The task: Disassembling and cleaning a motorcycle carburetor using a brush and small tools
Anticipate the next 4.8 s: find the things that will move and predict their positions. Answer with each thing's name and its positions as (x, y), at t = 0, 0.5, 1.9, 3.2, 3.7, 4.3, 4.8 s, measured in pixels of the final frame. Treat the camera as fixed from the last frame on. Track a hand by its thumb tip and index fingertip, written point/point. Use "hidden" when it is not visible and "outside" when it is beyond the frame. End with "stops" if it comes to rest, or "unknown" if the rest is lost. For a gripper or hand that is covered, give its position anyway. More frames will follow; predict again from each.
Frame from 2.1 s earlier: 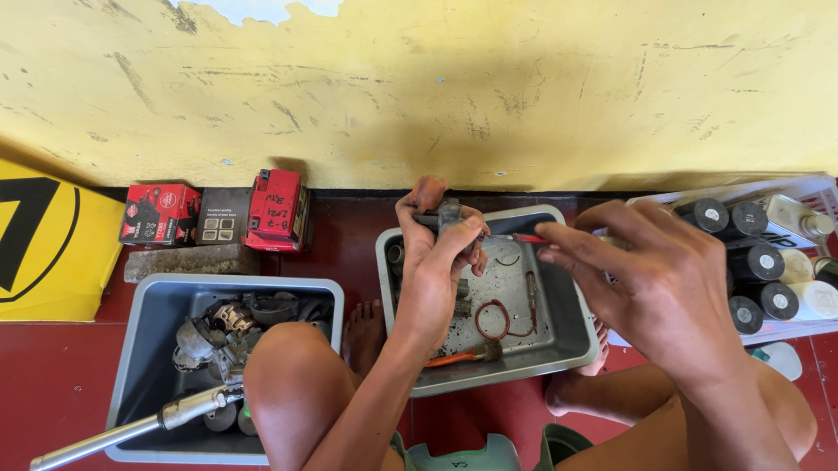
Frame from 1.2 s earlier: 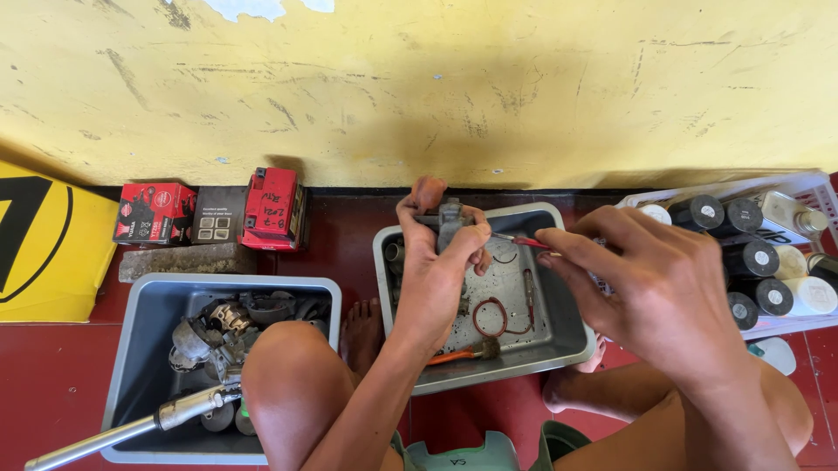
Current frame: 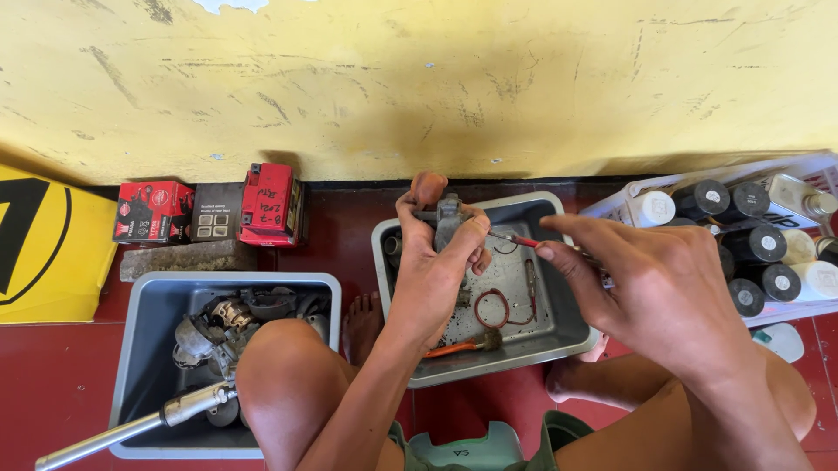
small red-collared screwdriver: (528, 242) (550, 257) (535, 233) (532, 245) (524, 248) (548, 259) (514, 242)
left hand: (482, 226)/(445, 196) (486, 226)/(450, 195) (488, 229)/(454, 201) (484, 232)/(453, 198) (484, 230)/(449, 201) (483, 221)/(458, 203) (466, 215)/(442, 197)
right hand: (547, 250)/(549, 225) (549, 272)/(561, 247) (549, 233)/(556, 223) (546, 239)/(576, 240) (544, 250)/(560, 260) (537, 292)/(555, 256) (534, 255)/(527, 240)

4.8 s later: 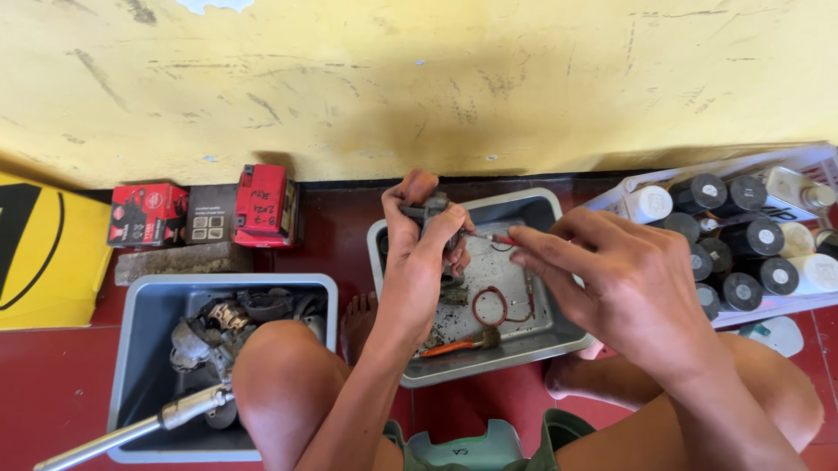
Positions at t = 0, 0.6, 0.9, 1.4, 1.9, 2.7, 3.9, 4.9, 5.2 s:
small red-collared screwdriver: (504, 239) (505, 259) (500, 261) (521, 277) (500, 258) (493, 249) (459, 239) (468, 250) (478, 253)
small carburetor with copper float: (431, 212) (434, 215) (434, 217) (424, 217) (429, 226) (425, 212) (385, 208) (404, 211) (423, 212)
left hand: (456, 213)/(432, 195) (465, 222)/(435, 203) (460, 222)/(430, 201) (453, 222)/(430, 193) (458, 229)/(427, 211) (450, 215)/(423, 202) (397, 208)/(369, 176) (434, 203)/(385, 205) (452, 206)/(405, 202)
right hand: (524, 252)/(517, 237) (523, 274)/(518, 267) (512, 283)/(503, 280) (506, 297)/(521, 288) (512, 274)/(502, 265) (502, 261)/(513, 252) (471, 261)/(459, 258) (468, 273)/(482, 297) (477, 269)/(499, 306)

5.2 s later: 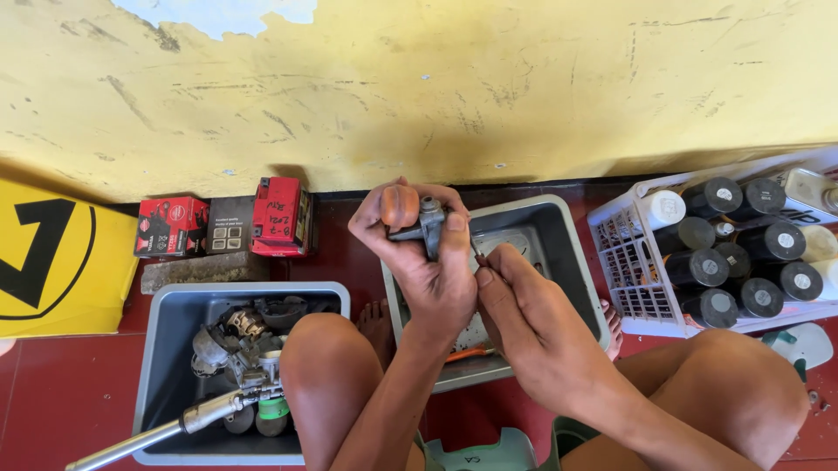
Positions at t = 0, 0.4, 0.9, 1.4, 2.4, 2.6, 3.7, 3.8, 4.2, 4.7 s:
small red-collared screwdriver: (481, 259) (484, 258) (481, 260) (493, 261) (590, 271) (591, 264) (672, 234) (651, 231) (711, 226) (784, 221)
small carburetor with copper float: (424, 220) (428, 223) (431, 224) (449, 224) (533, 277) (526, 278) (562, 224) (575, 219) (614, 207) (659, 192)
left hand: (452, 214)/(407, 211) (453, 218)/(407, 215) (453, 213)/(417, 210) (471, 222)/(442, 208) (571, 294)/(544, 251) (536, 301)/(527, 247) (549, 252)/(530, 209) (553, 234)/(552, 203) (501, 181)/(558, 164) (465, 311)/(473, 272)
right hand: (479, 275)/(502, 310) (483, 276)/(501, 305) (477, 273)/(507, 306) (488, 270)/(506, 310) (552, 275)/(557, 244) (557, 279)/(562, 247) (596, 239)/(604, 212) (556, 251)/(599, 222) (640, 204)/(657, 239) (688, 202)/(717, 222)

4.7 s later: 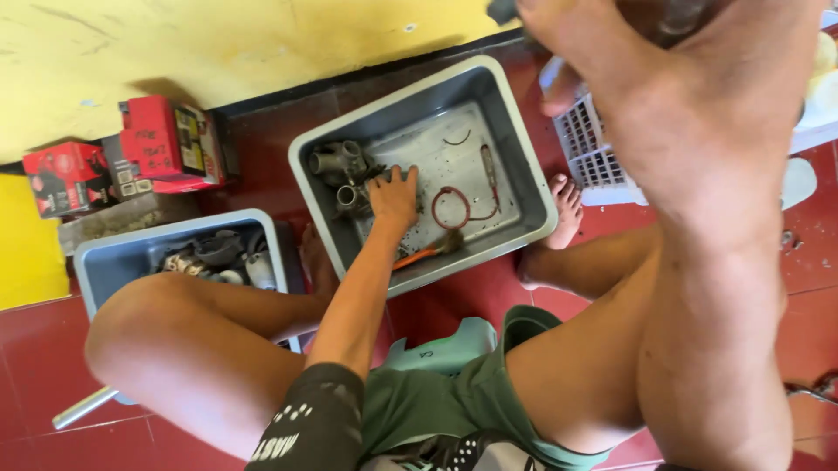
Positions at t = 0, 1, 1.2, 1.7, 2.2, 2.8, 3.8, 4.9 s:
small carburetor with copper float: (508, 10) (433, 154) (432, 136) (438, 143) (456, 143) (451, 134) (443, 141) (420, 158)
dull grey carburetor body: (403, 192) (189, 118) (217, 135) (282, 137) (395, 157) (409, 174) stops
silver carburetor body with black lever: (350, 199) (350, 199) (350, 199) (350, 199) (350, 199) (350, 199) (366, 193) (42, 72)
left hand: (411, 212)/(413, 168) (261, 216)/outside (227, 184)/(81, 106) (151, 159)/(240, 103) (429, 173)/(367, 143) (405, 186)/(409, 154) (366, 204)/(372, 179) (55, 43)/(90, 19)
right hand: (553, 19)/(589, 43) (439, 158)/(460, 148) (448, 155)/(464, 133) (453, 152)/(468, 138) (454, 164)/(465, 150) (446, 160)/(460, 152) (444, 165)/(455, 147) (435, 259)/(445, 249)

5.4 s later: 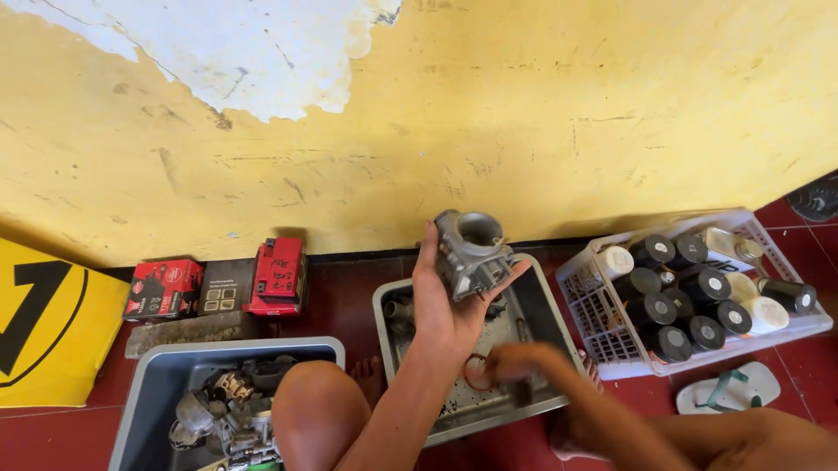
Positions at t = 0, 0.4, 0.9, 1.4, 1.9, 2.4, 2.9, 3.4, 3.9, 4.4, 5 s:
small red-collared screwdriver: hidden hidden (726, 276) (615, 288) (688, 227) (686, 187) (661, 194) (659, 190) hidden hidden (739, 231)
silver carburetor body with black lever: (473, 255) (514, 243) (506, 226) (510, 217) (489, 216) (470, 212) (472, 211) (478, 212) (493, 222) (495, 238) (495, 241)
orange-handled brush: (520, 386) (723, 185) (682, 228) (617, 241) (658, 202) (650, 166) (627, 176) (636, 176) (624, 208) (662, 243) (660, 229)
left hand: (430, 226)/(463, 220) (493, 245)/(459, 182) (459, 218)/(478, 209) (479, 216)/(482, 196) (458, 208)/(483, 203) (449, 215)/(486, 193) (455, 217)/(491, 194) (459, 218)/(498, 199) (479, 226)/(501, 211) (438, 214)/(534, 194) (429, 211)/(537, 191)
right hand: (487, 380)/(492, 386) (695, 166)/(696, 219) (656, 224)/(673, 208) (568, 233)/(584, 214) (618, 201)/(615, 210) (630, 156)/(626, 165) (607, 166)/(603, 169) (604, 163)/(597, 155) (574, 217)/(566, 201) (621, 251)/(622, 256) (669, 215)/(661, 227)

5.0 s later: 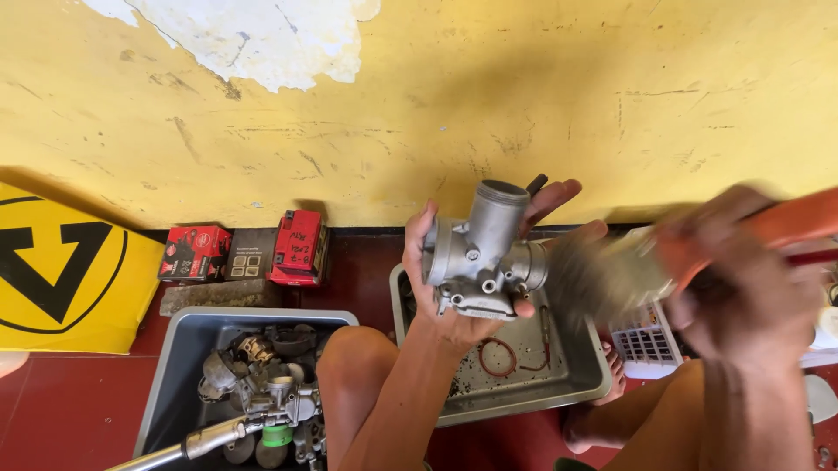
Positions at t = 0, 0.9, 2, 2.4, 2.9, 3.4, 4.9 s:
silver carburetor body with black lever: (486, 254) (486, 239) (470, 221) (497, 257) (523, 267) (516, 207) (493, 213)
orange-handled brush: (700, 249) (677, 236) (620, 282) (713, 249) (736, 264) (643, 233) (659, 270)
left hand: (428, 204)/(555, 186) (431, 198)/(542, 168) (463, 198)/(430, 163) (500, 266)/(470, 215) (530, 276)/(515, 227) (493, 229)/(483, 165) (478, 213)/(473, 175)
right hand: (717, 228)/(704, 241) (667, 227)/(653, 253) (542, 266)/(541, 253) (668, 247)/(630, 231) (660, 260)/(679, 241) (601, 225)/(617, 190) (591, 255)/(599, 246)

